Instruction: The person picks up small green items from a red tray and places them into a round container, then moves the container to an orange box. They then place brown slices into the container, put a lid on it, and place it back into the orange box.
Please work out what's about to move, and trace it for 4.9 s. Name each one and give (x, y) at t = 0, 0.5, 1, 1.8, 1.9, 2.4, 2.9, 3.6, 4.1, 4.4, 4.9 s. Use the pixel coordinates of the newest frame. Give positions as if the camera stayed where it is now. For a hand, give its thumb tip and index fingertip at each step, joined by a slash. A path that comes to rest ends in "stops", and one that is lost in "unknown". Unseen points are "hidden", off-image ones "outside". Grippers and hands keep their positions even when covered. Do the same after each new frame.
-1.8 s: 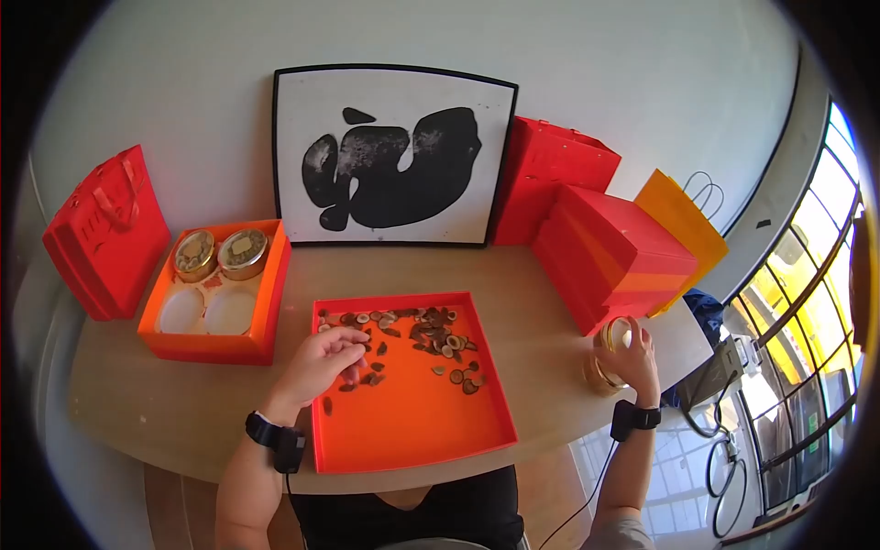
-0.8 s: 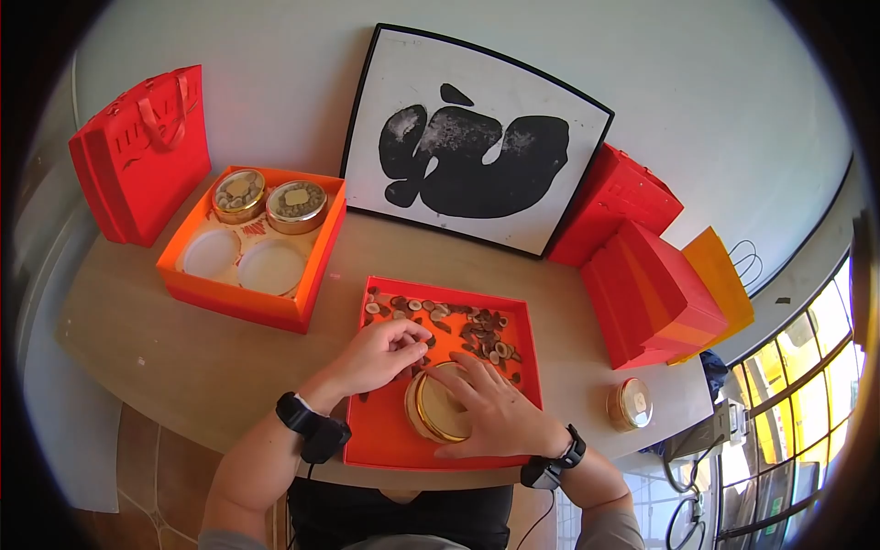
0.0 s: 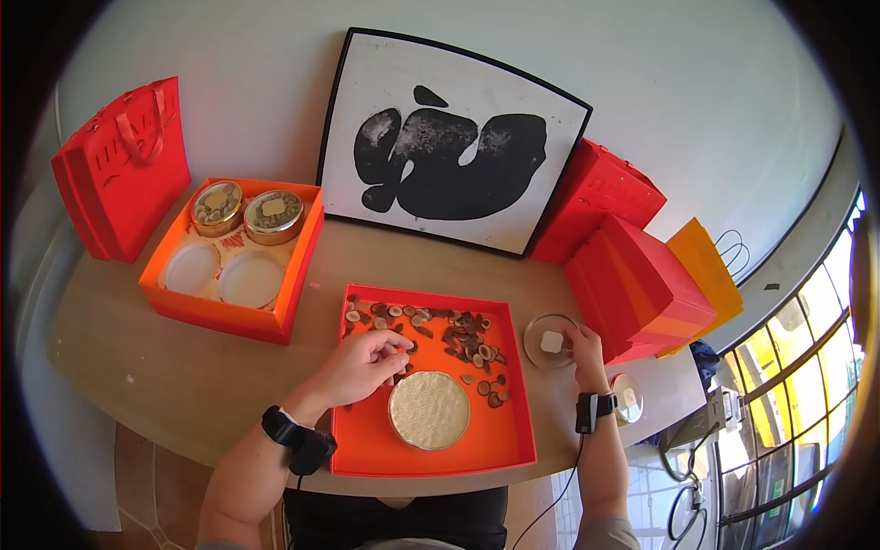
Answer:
left hand: (405, 358)/(408, 349) (407, 348)/(410, 341) (414, 323)/(421, 309) (412, 336)/(412, 324) (414, 335)/(411, 324) (416, 323)/(412, 322) (441, 392)/(439, 381) (393, 329)/(408, 321) (394, 317)/(398, 315) (398, 309)/(400, 309) (422, 349)/(429, 341)
right hand: (570, 325)/(563, 328) (556, 313)/(562, 300) (444, 335)/(440, 308) (442, 332)/(440, 322) (444, 328)/(444, 322) (451, 318)/(448, 313) (461, 320)/(452, 316) (489, 341)/(478, 324) (483, 348)/(474, 332) (499, 336)/(494, 329) (493, 352)/(493, 342)

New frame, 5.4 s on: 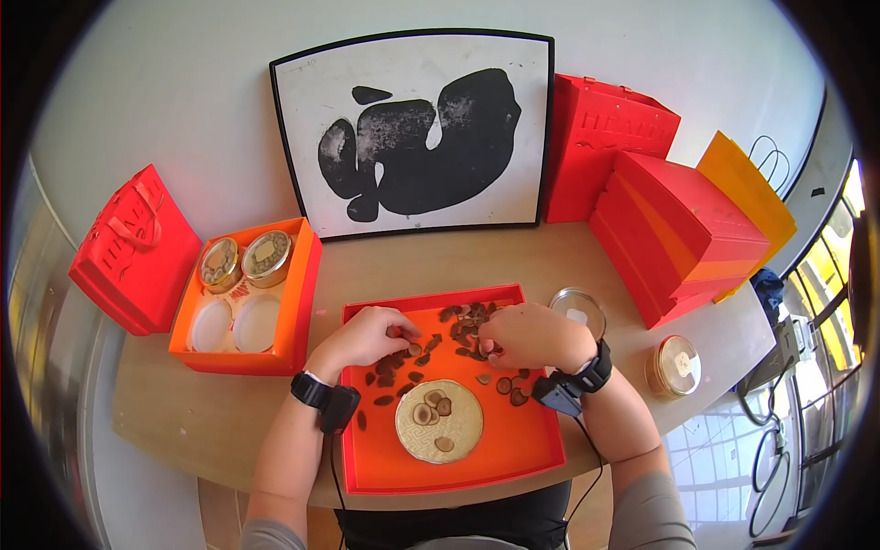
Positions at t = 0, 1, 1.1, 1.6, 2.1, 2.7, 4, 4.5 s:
left hand: (406, 347)/(414, 335) (432, 400)/(438, 383) (435, 403)/(441, 385) (410, 364)/(413, 351) (364, 339)/(369, 333) (379, 342)/(374, 335) (391, 399)/(381, 388) (411, 393)/(405, 380)
right hand: (494, 363)/(488, 352) (518, 328)/(513, 322) (519, 337)/(513, 322) (508, 329)/(505, 318) (453, 402)/(449, 396) (516, 318)/(512, 313) (490, 379)/(492, 370) (475, 389)/(469, 381)

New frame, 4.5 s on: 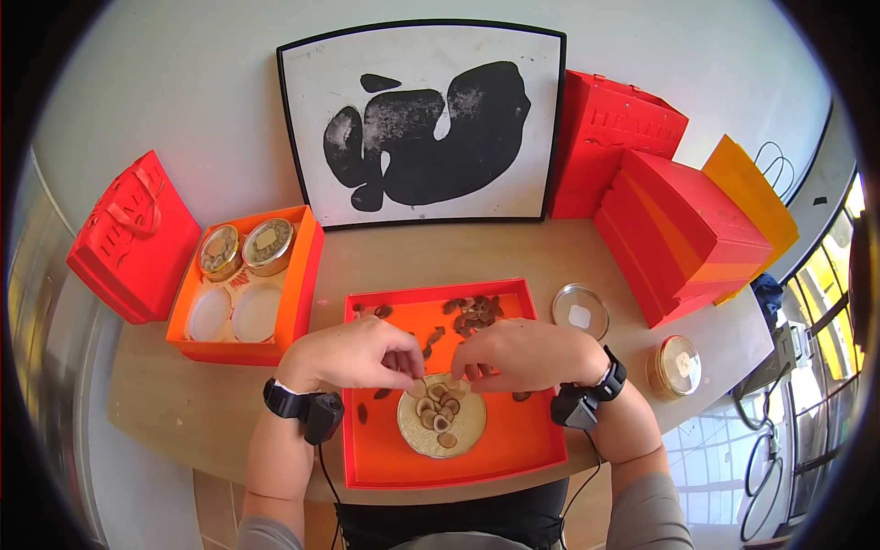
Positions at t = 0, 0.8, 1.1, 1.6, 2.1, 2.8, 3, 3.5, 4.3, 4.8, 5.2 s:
left hand: (415, 386)/(409, 373) (408, 370)/(403, 354) (403, 364)/(401, 347) (403, 362)/(399, 348) (397, 358)/(396, 342) (399, 362)/(396, 346) (394, 359)/(392, 343) (378, 345)/(375, 326) (378, 343)/(374, 330) (351, 327)/(358, 320) (354, 318)/(359, 320)
right hand: (480, 384)/(474, 376) (500, 354)/(495, 349) (492, 367)/(490, 352) (498, 353)/(498, 340) (527, 363)/(526, 350) (519, 385)/(512, 369) (540, 383)/(540, 373) (476, 384)/(484, 372) (509, 340)/(507, 335) (496, 323)/(497, 322) (478, 358)/(466, 346)

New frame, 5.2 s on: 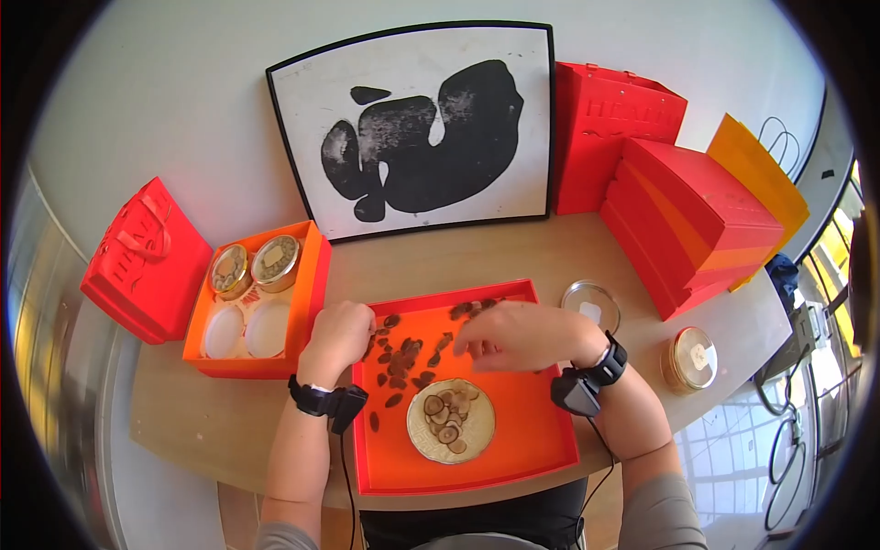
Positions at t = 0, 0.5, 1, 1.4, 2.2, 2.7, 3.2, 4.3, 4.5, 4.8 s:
left hand: (362, 329)/(367, 330) (368, 323)/(372, 321) (430, 388)/(442, 385) (382, 337)/(401, 325) (381, 341)/(396, 329) (391, 336)/(390, 331) (412, 355)/(419, 353) (371, 326)/(366, 327) (404, 351)/(398, 350) (425, 383)/(430, 371)
right hand: (482, 363)/(471, 352) (497, 333)/(481, 320) (496, 330)/(483, 326) (498, 333)/(483, 326) (497, 334)/(480, 326) (498, 335)/(481, 327) (498, 336)/(483, 327) (496, 336)/(481, 324) (497, 336)/(483, 325) (483, 329)/(484, 314)

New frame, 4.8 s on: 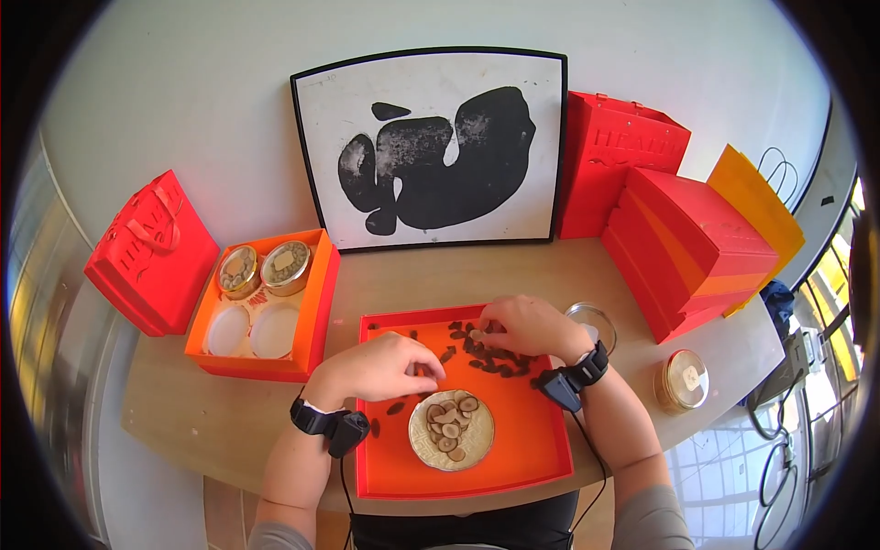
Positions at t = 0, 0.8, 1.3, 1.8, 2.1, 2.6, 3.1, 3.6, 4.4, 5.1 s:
left hand: (430, 391)/(434, 380) (397, 381)/(405, 362) (393, 375)/(402, 360) (398, 376)/(405, 360) (401, 373)/(405, 357) (403, 371)/(405, 355) stops
right hand: (486, 343)/(488, 330) (482, 345)/(478, 343) (496, 348)/(488, 337) (501, 329)/(500, 327) (500, 347)/(494, 338) (507, 329)/(509, 323) (481, 354)/(477, 346) (489, 352)/(489, 345) (468, 379)/(464, 370) (506, 339)/(501, 328)

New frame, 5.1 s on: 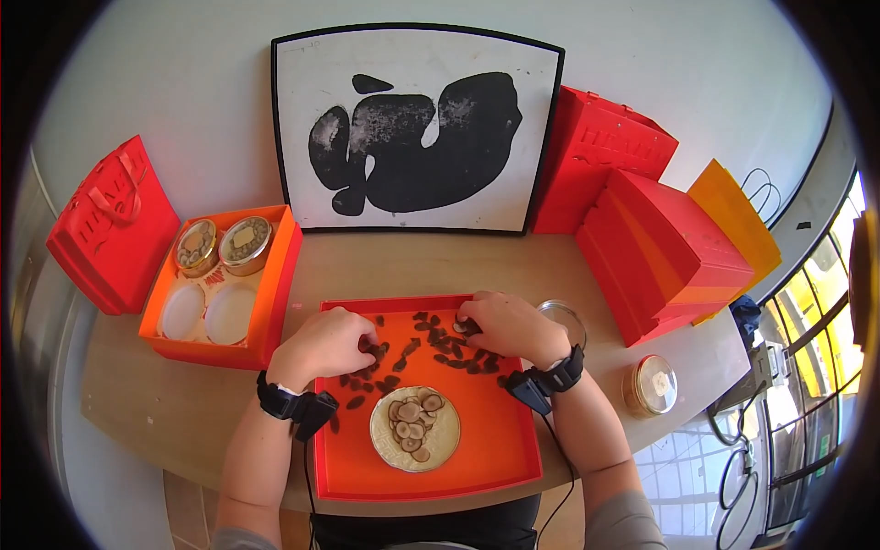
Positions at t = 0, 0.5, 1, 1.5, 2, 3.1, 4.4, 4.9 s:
right hand: (475, 333)/(470, 322) (468, 327)/(462, 319) (452, 352)/(444, 348) (478, 336)/(471, 327) (465, 334)/(461, 328) (448, 358)/(444, 346) (507, 339)/(504, 338) (478, 340)/(474, 338)

